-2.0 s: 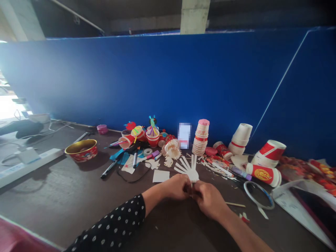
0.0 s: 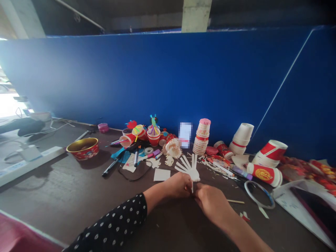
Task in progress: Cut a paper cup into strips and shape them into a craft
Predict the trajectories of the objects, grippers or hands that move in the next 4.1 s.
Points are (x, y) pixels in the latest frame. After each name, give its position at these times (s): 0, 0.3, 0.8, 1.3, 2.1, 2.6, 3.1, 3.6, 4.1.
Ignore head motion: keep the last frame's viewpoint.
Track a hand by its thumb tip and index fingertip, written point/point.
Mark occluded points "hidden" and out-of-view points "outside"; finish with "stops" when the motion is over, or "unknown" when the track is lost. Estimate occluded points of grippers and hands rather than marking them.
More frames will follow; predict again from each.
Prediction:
thin wooden stick: (230, 201) (231, 201) (230, 201) (230, 200) (229, 199) (228, 198) (226, 197) stops
left hand: (187, 194)/(190, 196) (187, 194)/(190, 195) (188, 193)/(190, 194) (186, 193)/(189, 194) (188, 193)/(189, 194) (188, 191)/(189, 192) (184, 186)/(190, 190) (187, 191)/(190, 191) (188, 189)/(190, 191)
right hand: (198, 195)/(196, 198) (198, 195)/(197, 198) (197, 192)/(193, 195) (196, 192)/(193, 196) (200, 193)/(197, 199) (199, 193)/(194, 197) (196, 190)/(191, 191) (198, 193)/(192, 191) (199, 193)/(193, 196)

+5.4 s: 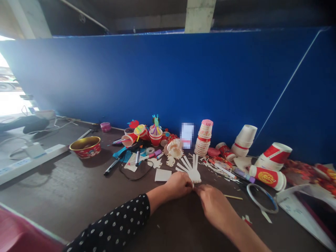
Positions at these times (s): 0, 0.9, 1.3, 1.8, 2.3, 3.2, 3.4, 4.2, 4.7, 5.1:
thin wooden stick: (227, 196) (225, 194) (224, 193) (225, 193) (223, 192) stops

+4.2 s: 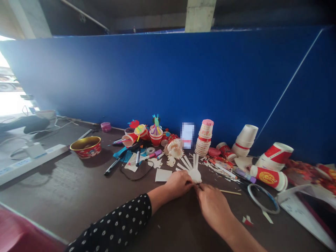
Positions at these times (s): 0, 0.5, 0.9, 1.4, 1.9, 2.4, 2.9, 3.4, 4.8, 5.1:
thin wooden stick: (224, 191) (223, 190) (225, 191) (230, 194) (230, 193) (230, 193) (230, 192) (229, 193) stops
right hand: (201, 191)/(194, 188) (203, 191)/(195, 187) (203, 191)/(195, 188) (204, 189)/(197, 189) (206, 190)/(196, 188) (206, 189)/(198, 188) (201, 182)/(196, 183) (197, 181)/(191, 181) (198, 180)/(195, 186) (198, 180)/(196, 188)

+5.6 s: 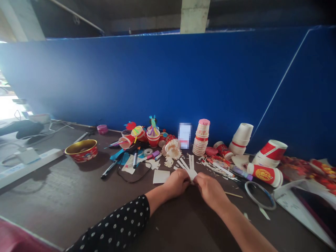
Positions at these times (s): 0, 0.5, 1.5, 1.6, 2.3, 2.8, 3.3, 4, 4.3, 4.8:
thin wooden stick: (228, 193) (229, 194) (230, 193) (233, 193) (209, 188) (231, 192) stops
left hand: (187, 183)/(189, 184) (189, 181)/(191, 184) (193, 183)/(193, 185) (194, 184)/(193, 185) (194, 183)/(192, 185) (193, 183)/(193, 185) (192, 181)/(192, 184) stops
right hand: (197, 181)/(195, 187) (197, 181)/(194, 185) (199, 181)/(194, 181) (202, 181)/(197, 179) (215, 186)/(213, 191) (197, 181)/(194, 185) (198, 181)/(195, 186) (197, 182)/(192, 184) (197, 181)/(192, 183) (198, 182)/(190, 181)

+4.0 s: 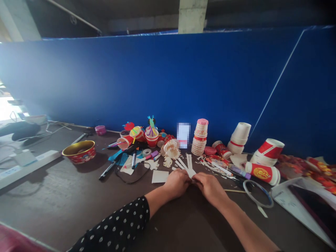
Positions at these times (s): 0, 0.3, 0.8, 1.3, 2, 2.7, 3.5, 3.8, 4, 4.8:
thin wooden stick: (229, 190) (228, 190) (228, 190) (227, 191) (229, 191) (206, 188) (235, 196) (238, 200) (239, 200) (232, 199)
left hand: (188, 183)/(192, 185) (189, 181)/(189, 183) (189, 182)/(190, 183) (189, 180)/(189, 183) (184, 182)/(191, 181) (186, 198)/(190, 188) (188, 194)/(189, 193) (190, 196)/(190, 192) (190, 195)/(189, 193) (191, 190)/(190, 190)
right hand: (196, 181)/(191, 184) (196, 180)/(191, 183) (197, 182)/(189, 181) (195, 180)/(188, 181) (197, 179)/(190, 177) (207, 189)/(208, 189) (201, 188)/(200, 191) (202, 190)/(199, 193) (202, 191)/(199, 194) (196, 193)/(194, 194)

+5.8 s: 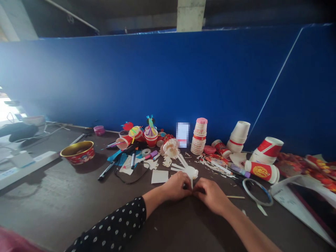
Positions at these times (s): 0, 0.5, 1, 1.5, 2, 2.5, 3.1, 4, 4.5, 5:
thin wooden stick: (230, 197) (230, 199) (235, 208) (235, 207) (233, 206) (231, 204) (230, 203) (228, 200) (226, 198) (226, 197)

